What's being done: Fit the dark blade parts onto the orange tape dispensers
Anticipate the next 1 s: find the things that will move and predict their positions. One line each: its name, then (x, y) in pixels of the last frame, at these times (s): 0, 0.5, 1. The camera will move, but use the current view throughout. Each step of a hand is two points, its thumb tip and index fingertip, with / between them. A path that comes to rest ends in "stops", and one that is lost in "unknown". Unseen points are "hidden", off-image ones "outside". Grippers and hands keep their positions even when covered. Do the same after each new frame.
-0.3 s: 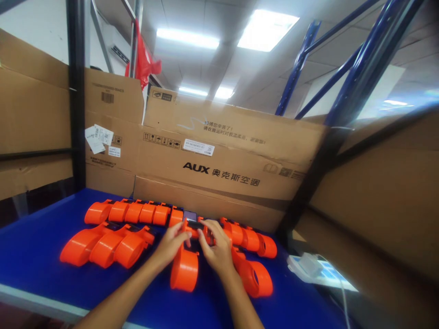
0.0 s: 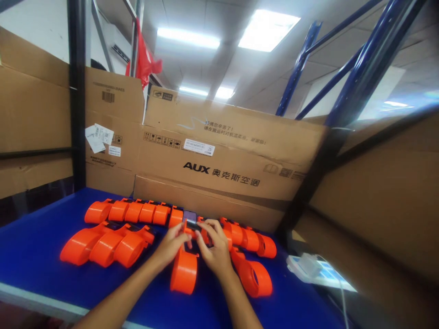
right hand: (200, 232)/(197, 223) (223, 251)/(223, 256) (262, 309)/(246, 290)

